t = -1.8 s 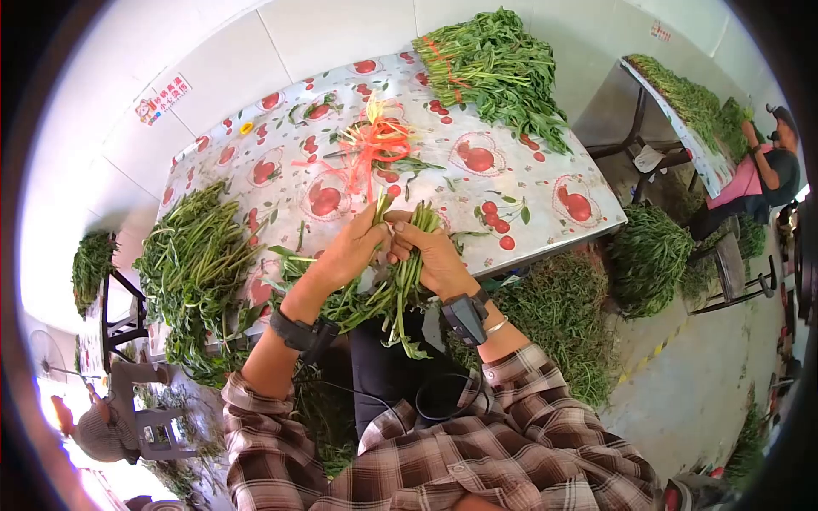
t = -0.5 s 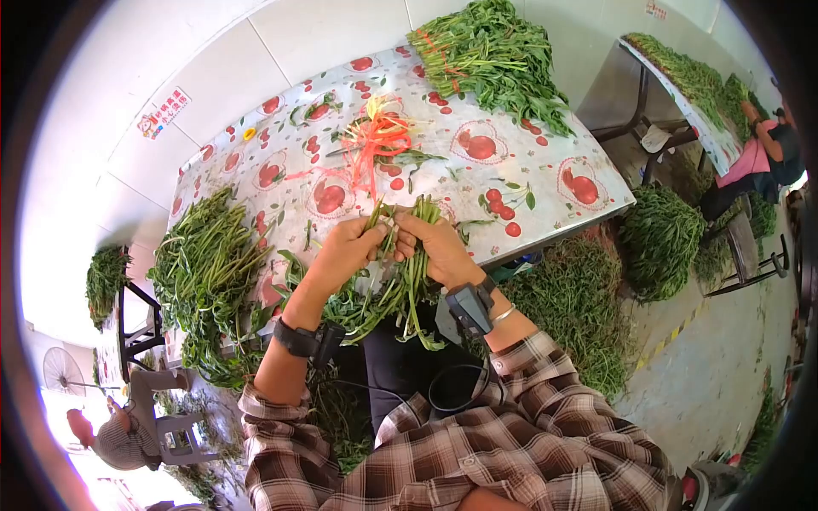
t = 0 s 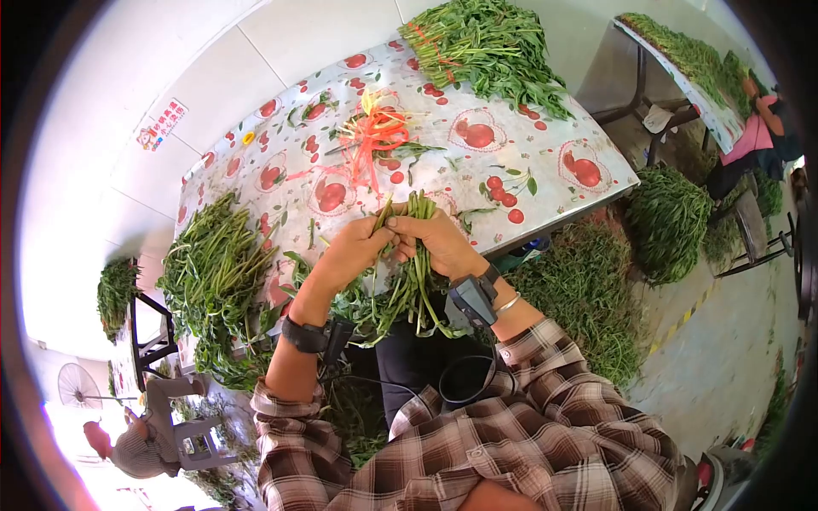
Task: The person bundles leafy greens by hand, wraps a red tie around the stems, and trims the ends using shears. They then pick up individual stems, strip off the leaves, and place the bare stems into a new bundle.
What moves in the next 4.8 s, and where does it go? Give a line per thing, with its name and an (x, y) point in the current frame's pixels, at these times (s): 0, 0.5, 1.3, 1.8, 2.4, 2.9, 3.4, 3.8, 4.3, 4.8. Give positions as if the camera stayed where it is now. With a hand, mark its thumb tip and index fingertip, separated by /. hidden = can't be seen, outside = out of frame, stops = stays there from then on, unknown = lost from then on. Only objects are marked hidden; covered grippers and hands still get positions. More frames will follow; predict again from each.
bunch of leafy green stems: (409, 271) (414, 265) (413, 273) (410, 273) (407, 295) (408, 287) stops
left hand: (393, 229)/(405, 236) (393, 226)/(404, 230) (398, 235)/(392, 230) (421, 204)/(430, 183) (420, 226)/(426, 203) (261, 250)/(260, 237) (263, 258)/(264, 251) (270, 241)/(268, 235) (272, 233)/(263, 218) (230, 238)/(224, 237)
right hand: (392, 220)/(382, 219) (402, 207)/(393, 207) (397, 215)/(383, 211) (399, 213)/(393, 219) (404, 226)/(392, 224) (400, 206)/(405, 219) stops

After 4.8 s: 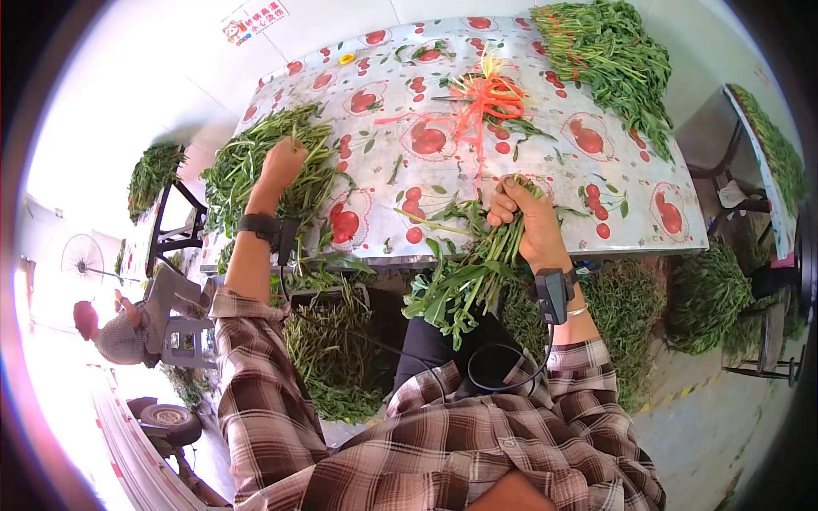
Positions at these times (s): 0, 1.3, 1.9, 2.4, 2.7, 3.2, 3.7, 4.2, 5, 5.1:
left hand: (304, 147)/(297, 145) (276, 144)/(270, 148) (312, 197)/(299, 192) (314, 206)/(305, 198) (311, 200)/(307, 189) (297, 191)/(292, 171) (311, 200)/(301, 177) (310, 214)/(308, 190) (270, 166)/(278, 167) (255, 157)/(263, 157)

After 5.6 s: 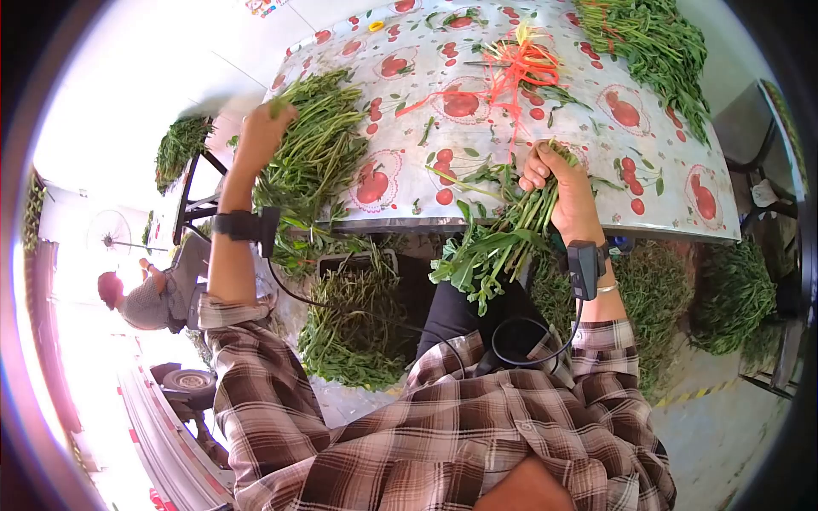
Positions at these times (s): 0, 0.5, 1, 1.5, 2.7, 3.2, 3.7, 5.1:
small handful of leafy green stems: hidden hidden hidden hidden (309, 178) (309, 181) (306, 176) (330, 176)
left hand: (287, 106)/(288, 109) (341, 158)/(330, 147) (279, 115)/(284, 127) (294, 130)/(285, 143) (307, 138)/(316, 136) (311, 143)/(316, 136) (311, 133)/(316, 133) (333, 125)/(344, 129)

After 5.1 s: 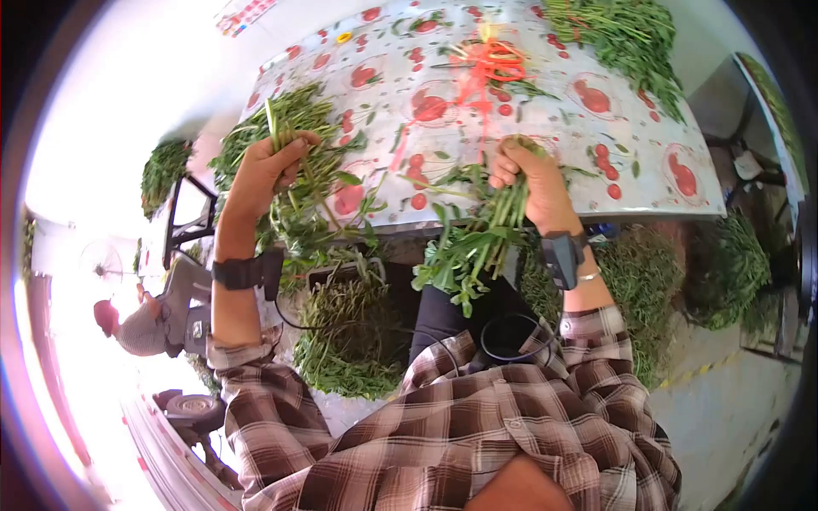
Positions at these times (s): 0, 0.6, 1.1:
small handful of leafy green stems: (304, 192) (441, 200) (448, 213)
left hand: (303, 142)/(315, 144) (486, 166)/(483, 130) (488, 163)/(493, 170)
right hand: (511, 145)/(507, 151) (491, 153)/(485, 152) (502, 145)/(492, 148)

